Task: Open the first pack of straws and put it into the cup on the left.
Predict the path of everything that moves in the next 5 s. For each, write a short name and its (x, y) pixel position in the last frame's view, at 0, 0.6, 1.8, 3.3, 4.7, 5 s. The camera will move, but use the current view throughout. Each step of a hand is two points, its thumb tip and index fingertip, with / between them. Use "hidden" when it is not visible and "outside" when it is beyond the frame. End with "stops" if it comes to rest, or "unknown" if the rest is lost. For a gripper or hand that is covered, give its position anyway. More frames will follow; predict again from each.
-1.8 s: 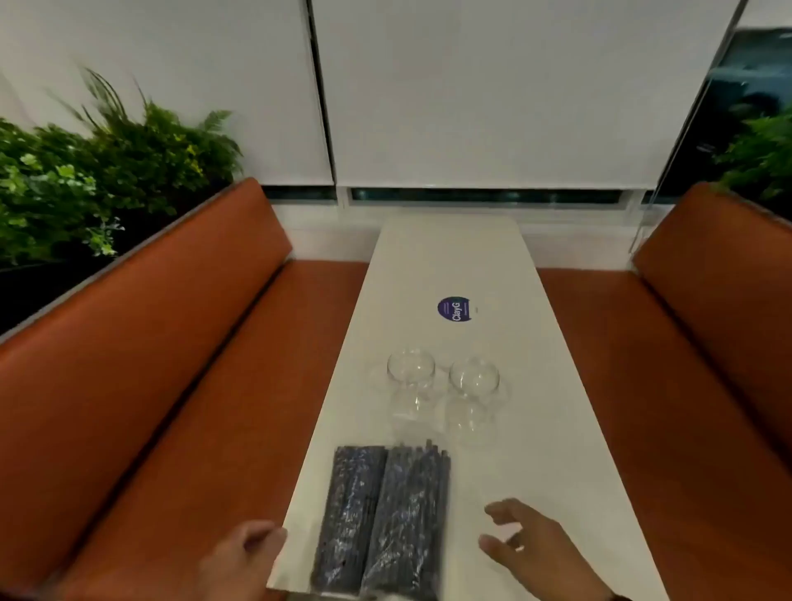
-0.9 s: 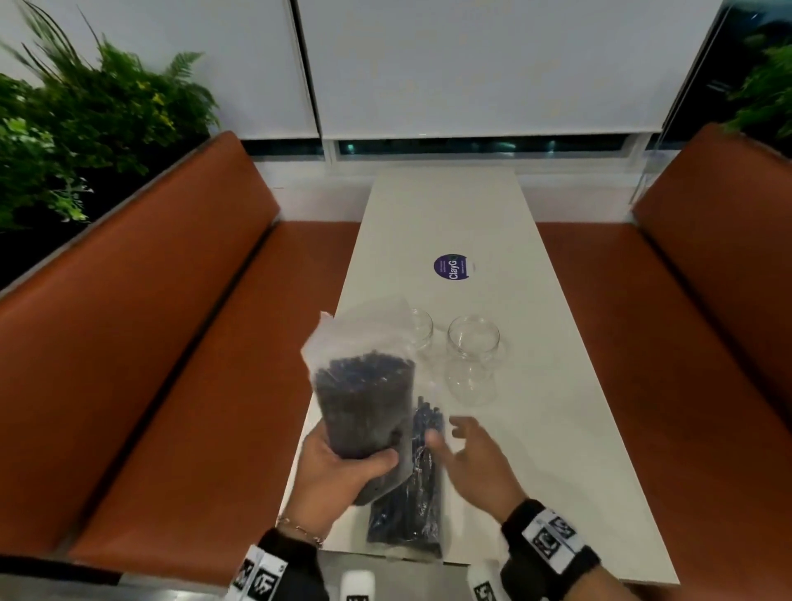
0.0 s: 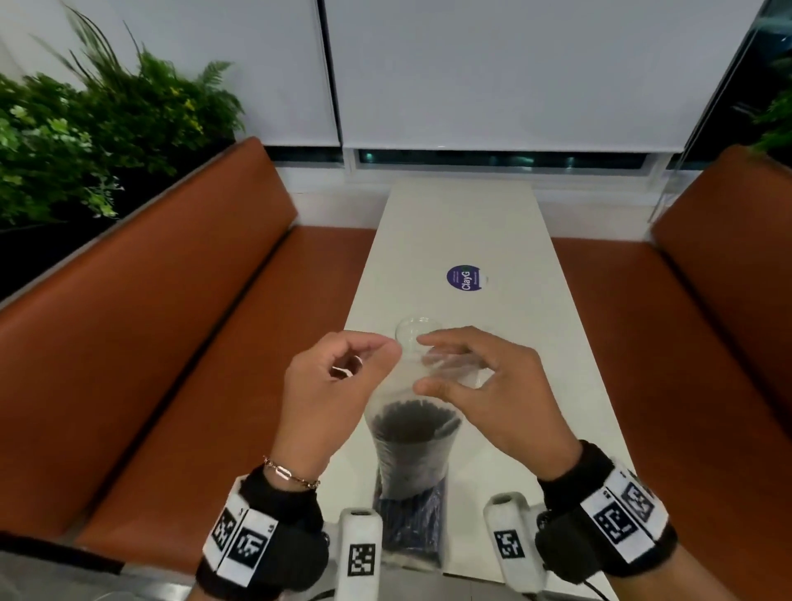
bundle of thin black straws: (413, 446) (404, 451) (420, 442) (371, 351) (381, 312) (396, 307)
narrow clear plastic bag: (413, 424) (402, 431) (422, 408) (364, 363) (360, 281) (384, 263)
left hand: (396, 347)/(393, 341) (367, 362)/(383, 365) (432, 505)/(429, 442) (406, 399)/(381, 372) (345, 275)/(327, 278) (384, 256)/(371, 263)
right hand: (420, 387)/(423, 349) (440, 397)/(440, 407) (393, 485)/(396, 402) (457, 371)/(453, 332) (389, 351)/(409, 325) (384, 347)/(409, 325)

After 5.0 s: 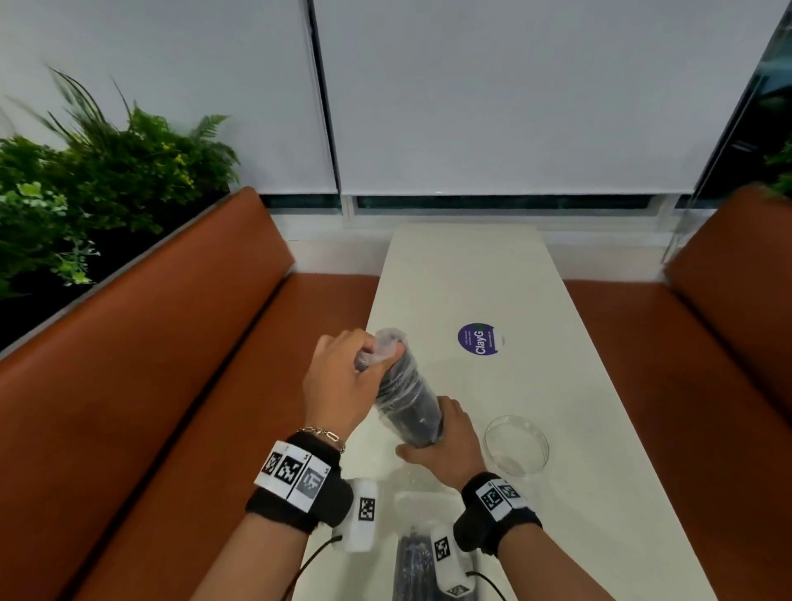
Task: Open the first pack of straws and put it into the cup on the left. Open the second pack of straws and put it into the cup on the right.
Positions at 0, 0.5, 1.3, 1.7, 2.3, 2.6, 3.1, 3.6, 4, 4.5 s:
bundle of thin black straws: (410, 405) (426, 418) (440, 439) stops
narrow clear plastic bag: (401, 384) (450, 372) (411, 351) outside outside outside stops
bundle of thick black straws: (418, 570) (418, 570) (418, 570) (418, 570) outside (400, 573) (485, 583) outside outside outside
wide clear plastic zip bag: (418, 555) (418, 555) (418, 555) (418, 555) (384, 567) (380, 509) (463, 537) (489, 562) (512, 563) outside
clear glass cup: (424, 446) (423, 453) (431, 461) stops
left hand: (395, 348)/(379, 357) (465, 326)/(432, 319) (289, 280)/(306, 355) (501, 588)/outside outside outside outside outside/(490, 578) outside outside
right hand: (396, 452)/(424, 417) (397, 455)/(433, 408) (536, 414)/(506, 366) outside outside outside outside/(610, 551) outside outside/(626, 586) outside/(524, 599)

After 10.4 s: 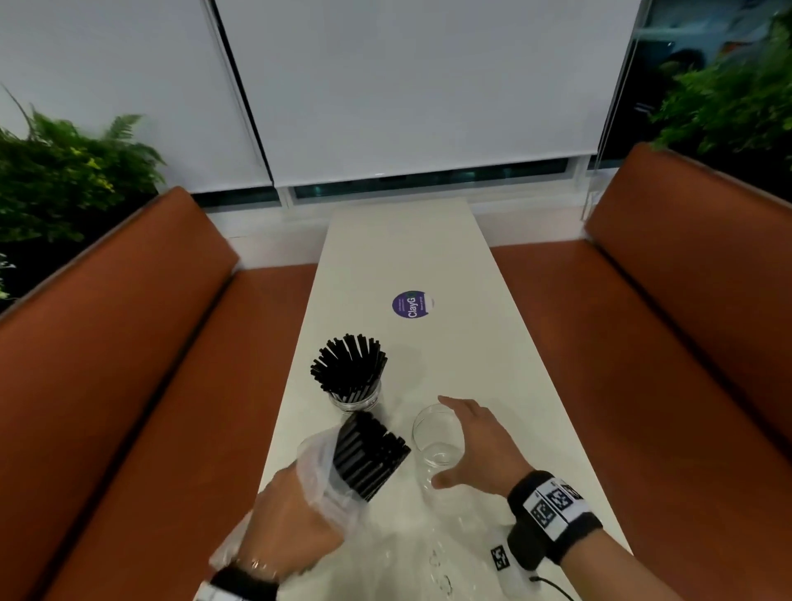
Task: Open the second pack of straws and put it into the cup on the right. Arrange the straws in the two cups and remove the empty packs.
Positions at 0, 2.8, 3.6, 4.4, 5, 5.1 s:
narrow clear plastic bag: (452, 564) (452, 564) hidden (452, 592) (419, 598) (421, 592)
wide clear plastic zip bag: hidden (364, 491) (431, 572) (432, 568) (416, 592) (417, 585)

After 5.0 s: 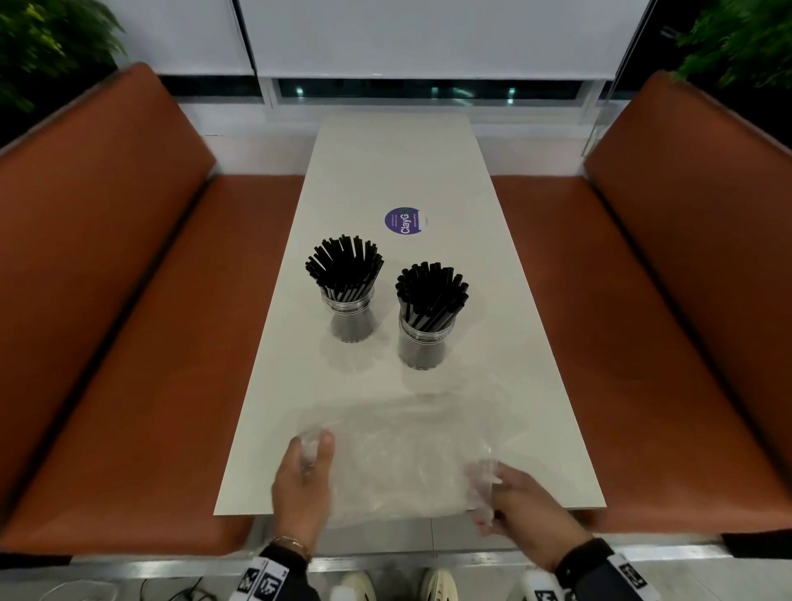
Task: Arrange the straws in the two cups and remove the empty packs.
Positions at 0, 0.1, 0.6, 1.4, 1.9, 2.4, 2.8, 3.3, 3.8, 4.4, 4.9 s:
narrow clear plastic bag: (402, 463) (404, 458) (408, 453) (392, 442) stops
bundle of thick black straws: (428, 310) (428, 310) (428, 310) (423, 299) (420, 267) (415, 259) (418, 257) (418, 255) (424, 266) stops
wide clear plastic zip bag: (400, 459) (401, 453) (405, 448) (390, 439) stops
clear glass cup: (423, 341) (423, 341) (423, 341) (421, 333) hidden hidden hidden hidden hidden (427, 297) (427, 297)
left hand: (328, 427)/(325, 431) (323, 433)/(317, 431) (329, 442)/(327, 454) (454, 345)/(425, 298) (437, 283)/(439, 269) (440, 307)/(421, 289) (449, 300)/(422, 296) (448, 299)/(423, 291) (444, 323)/(403, 291) (369, 326)/(305, 293) (360, 320)/(331, 280)
right hand: (474, 499)/(462, 480) (490, 497)/(483, 487) (484, 432)/(486, 439) (408, 332)/(430, 246) (402, 271)/(413, 240) (399, 250)/(426, 228) (402, 252)/(408, 229) (401, 255)/(406, 234) (392, 249)/(412, 220) (388, 310)/(413, 253) (319, 294)/(365, 225)

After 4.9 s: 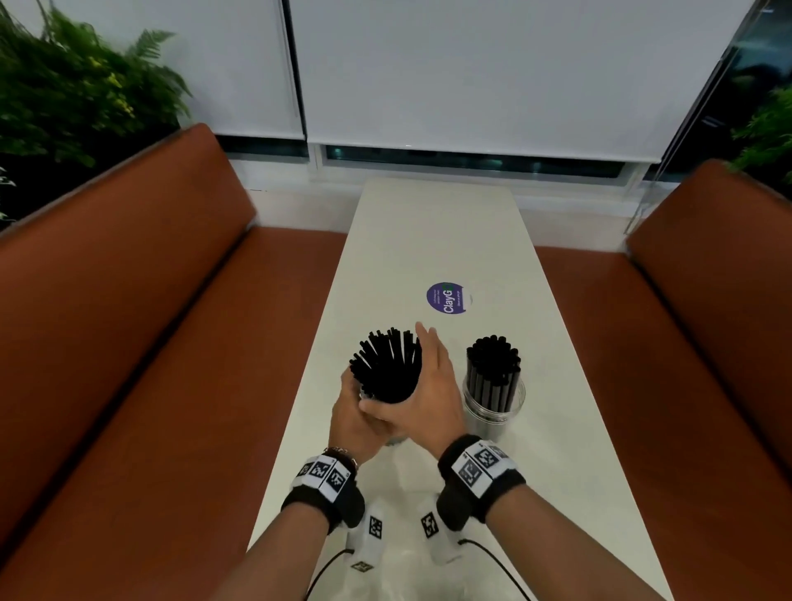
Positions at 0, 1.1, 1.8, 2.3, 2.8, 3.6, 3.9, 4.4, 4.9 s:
bundle of thin black straws: (389, 374) (400, 377) (375, 375) (377, 361) (371, 363) (369, 359) (378, 372) stops
left hand: (402, 425)/(372, 374) (404, 416)/(377, 372) (409, 422)/(375, 377) (397, 396)/(378, 381) (400, 402)/(379, 376) (391, 402)/(373, 380) (398, 400)/(377, 382) (410, 437)/(353, 374) (369, 570)/(334, 541)
right hand: (364, 403)/(421, 323) (396, 338)/(382, 341) (379, 325)/(366, 336) (361, 338)/(377, 324) (347, 362)/(365, 335) (337, 355)/(363, 327) (328, 353)/(363, 320) (428, 326)/(418, 325) outside/(510, 540)

